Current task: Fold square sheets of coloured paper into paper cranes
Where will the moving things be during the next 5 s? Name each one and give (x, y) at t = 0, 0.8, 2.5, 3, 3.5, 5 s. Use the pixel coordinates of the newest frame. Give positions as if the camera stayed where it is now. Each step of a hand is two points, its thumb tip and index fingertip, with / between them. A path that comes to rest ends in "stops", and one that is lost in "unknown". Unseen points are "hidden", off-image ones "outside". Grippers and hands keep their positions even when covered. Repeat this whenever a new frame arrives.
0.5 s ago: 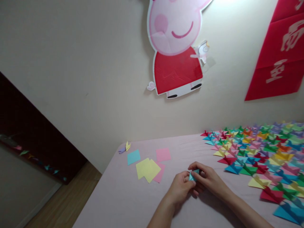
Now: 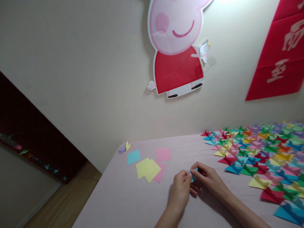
light blue paper crane: (194, 175) (193, 177) (190, 179) (187, 179) hidden (187, 180)
left hand: (193, 171)/(195, 178) (191, 170)/(193, 181) (192, 212)/(199, 201) unknown
right hand: (190, 169)/(193, 175) (191, 167)/(197, 174) (196, 172)/(192, 177) (195, 180)/(191, 180) unknown

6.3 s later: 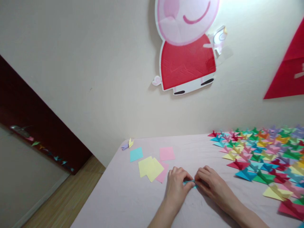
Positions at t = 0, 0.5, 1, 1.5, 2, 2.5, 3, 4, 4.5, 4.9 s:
light blue paper crane: (191, 183) (187, 172) (191, 169) (194, 174) (193, 174) (195, 175) (196, 177) (196, 177) (193, 174) (193, 175)
left hand: (193, 181)/(192, 183) (184, 171)/(184, 174) (188, 172)/(189, 172) (193, 177)/(193, 176) (192, 175)/(192, 176) (192, 174)/(193, 177) (197, 174)/(196, 179) (195, 175)/(195, 179) (193, 173)/(192, 176) (192, 173)/(191, 176)
right hand: (195, 180)/(197, 186) (201, 171)/(202, 177) (194, 171)/(194, 177) (195, 171)/(195, 175) (195, 172)/(194, 175) (195, 171)/(197, 175) (195, 171)/(196, 176) (197, 170)/(196, 172) (195, 172)/(197, 176) (196, 171)/(197, 176)

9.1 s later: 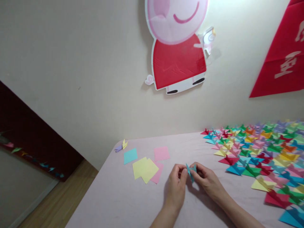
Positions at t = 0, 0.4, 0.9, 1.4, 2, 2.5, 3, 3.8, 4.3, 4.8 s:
light blue paper crane: (191, 172) (189, 171) (187, 172) (188, 174) (187, 158) (192, 158) (189, 160) (191, 161) (189, 164) (188, 164)
left hand: (186, 169)/(187, 171) (187, 171)/(187, 176) (184, 170)/(184, 175) (189, 171)/(186, 177) (191, 160)/(188, 170) (191, 163)/(191, 170) (187, 162)/(185, 162) (187, 162)/(187, 164) (184, 162)/(184, 161) (185, 161)/(184, 161)
right hand: (188, 170)/(193, 176) (189, 170)/(191, 175) (187, 170)/(191, 176) (188, 171)/(191, 174) (189, 156)/(192, 162) (192, 155)/(195, 161) (189, 158)/(190, 163) (189, 158)/(189, 160) (186, 159)/(188, 163) (186, 161)/(187, 165)

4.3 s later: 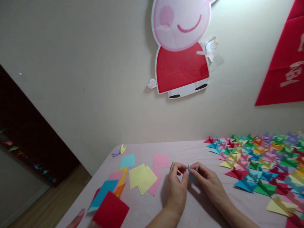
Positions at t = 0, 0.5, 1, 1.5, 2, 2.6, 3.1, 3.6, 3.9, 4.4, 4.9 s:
light blue paper crane: (191, 174) (191, 175) (191, 174) (192, 173) (192, 173) (193, 173) (194, 173) (194, 171) (195, 171) (196, 171) (197, 173)

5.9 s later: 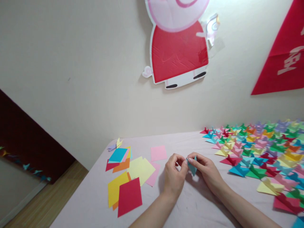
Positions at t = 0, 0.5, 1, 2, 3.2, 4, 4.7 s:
light blue paper crane: (192, 166) (194, 167) (191, 166) (185, 164) (185, 160) (183, 160) (187, 162)
left hand: (186, 161)/(186, 164) (190, 166)/(190, 168) (187, 164)/(187, 168) (187, 162)/(184, 168) (184, 157)/(181, 162) (182, 155)/(179, 163) (187, 161)/(185, 164)

